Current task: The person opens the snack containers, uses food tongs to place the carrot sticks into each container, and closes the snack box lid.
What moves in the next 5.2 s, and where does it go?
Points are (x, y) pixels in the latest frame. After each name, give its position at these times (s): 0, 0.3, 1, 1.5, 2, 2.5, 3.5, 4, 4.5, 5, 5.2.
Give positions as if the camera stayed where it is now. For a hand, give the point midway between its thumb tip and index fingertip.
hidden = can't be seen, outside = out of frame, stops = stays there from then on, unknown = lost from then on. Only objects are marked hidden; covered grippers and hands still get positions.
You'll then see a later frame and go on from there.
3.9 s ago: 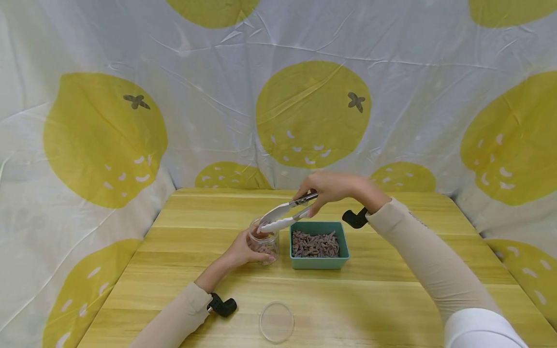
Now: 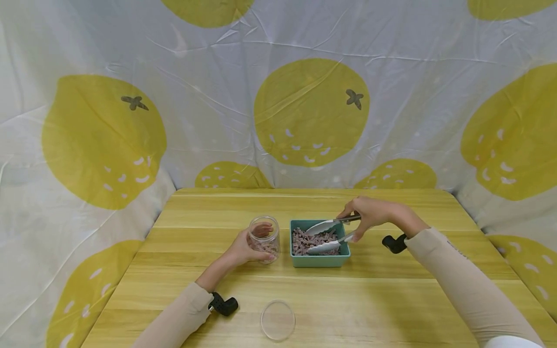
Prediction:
metal food tongs: (335, 232) (336, 233) (337, 232) (336, 235) (337, 232) (339, 233) (339, 226) (338, 215) (331, 206) (315, 201) (308, 202)
bunch of purple snack sticks: hidden hidden hidden hidden (312, 241) (313, 242) (310, 235) (304, 224) (294, 215) (280, 211) (272, 213)
right hand: (339, 232) (340, 232) (340, 230) (339, 235) (341, 232) (342, 233) (343, 225) (343, 215) (336, 206) (321, 201) (314, 201)

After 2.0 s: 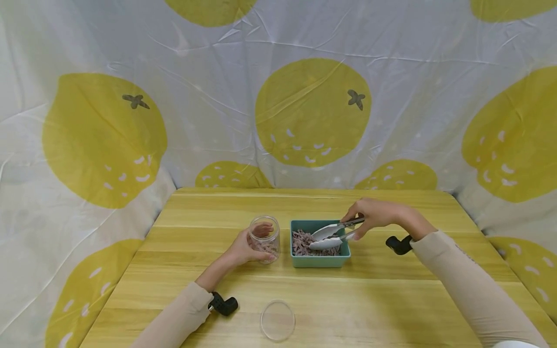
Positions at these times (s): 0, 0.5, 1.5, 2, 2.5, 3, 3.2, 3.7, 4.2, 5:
metal food tongs: (338, 233) (339, 233) (340, 227) (339, 215) (332, 207) (316, 202) (309, 202) (294, 209) (290, 212) (286, 213)
bunch of purple snack sticks: (312, 242) (313, 242) (310, 235) (305, 224) (295, 215) (281, 211) (273, 213) (260, 221) (258, 225) (259, 226)
right hand: (341, 232) (343, 233) (344, 226) (344, 215) (337, 206) (322, 201) (315, 202) (299, 207) (294, 211) (290, 212)

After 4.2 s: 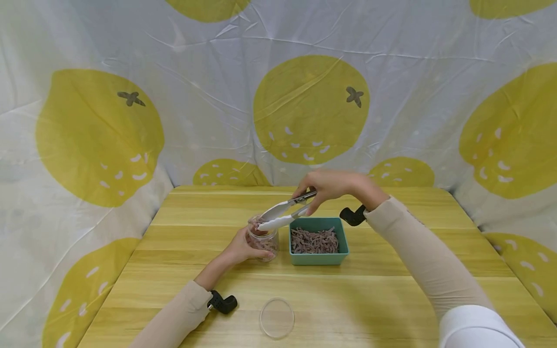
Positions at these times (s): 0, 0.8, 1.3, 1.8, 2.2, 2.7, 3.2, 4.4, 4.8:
metal food tongs: (289, 210) (285, 211) (285, 210) (286, 210) (300, 208) (324, 217) (328, 230) stops
right hand: (293, 209) (289, 210) (289, 209) (292, 209) (307, 207) (329, 217) (333, 228) stops

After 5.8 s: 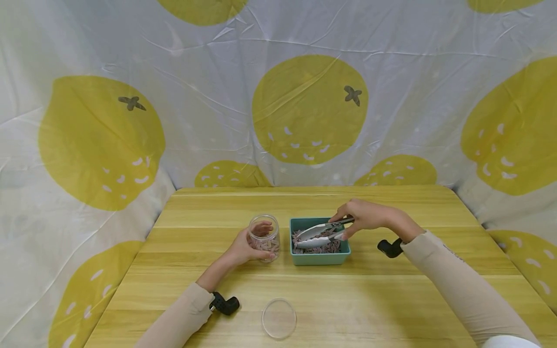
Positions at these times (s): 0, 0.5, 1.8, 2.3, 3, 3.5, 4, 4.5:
metal food tongs: (326, 232) (330, 229) (333, 227) (335, 219) (333, 208) (319, 201) (303, 202) (293, 208)
bunch of purple snack sticks: (298, 242) (299, 238) (302, 234) (303, 228) (297, 216) (283, 211) (266, 215) (259, 222)
right hand: (330, 231) (334, 228) (337, 226) (339, 220) (339, 208) (326, 201) (309, 203) (299, 208)

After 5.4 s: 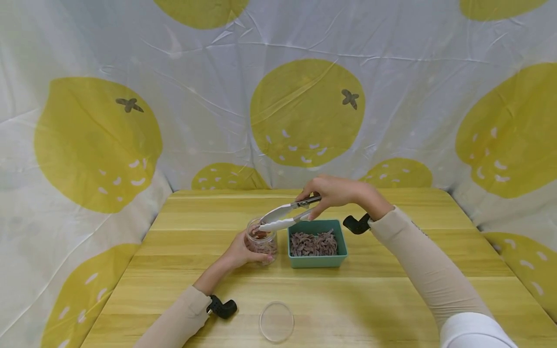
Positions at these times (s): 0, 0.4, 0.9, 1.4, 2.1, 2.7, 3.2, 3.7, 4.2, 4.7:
metal food tongs: (291, 213) (291, 212) (314, 208) (329, 223) (331, 232) stops
right hand: (296, 213) (297, 211) (319, 208) (334, 222) (335, 230) (336, 233) stops

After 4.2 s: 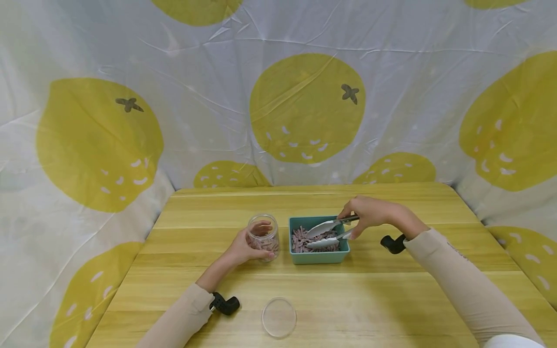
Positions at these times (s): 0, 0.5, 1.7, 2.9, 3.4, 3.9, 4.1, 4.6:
metal food tongs: (334, 230) (334, 231) (338, 221) (317, 202) (302, 204) (294, 210) stops
bunch of purple snack sticks: hidden (308, 242) (306, 228) (281, 211) (266, 215) (260, 223) (258, 223) hidden
right hand: (338, 231) (338, 232) (342, 221) (323, 204) (308, 206) (299, 211) stops

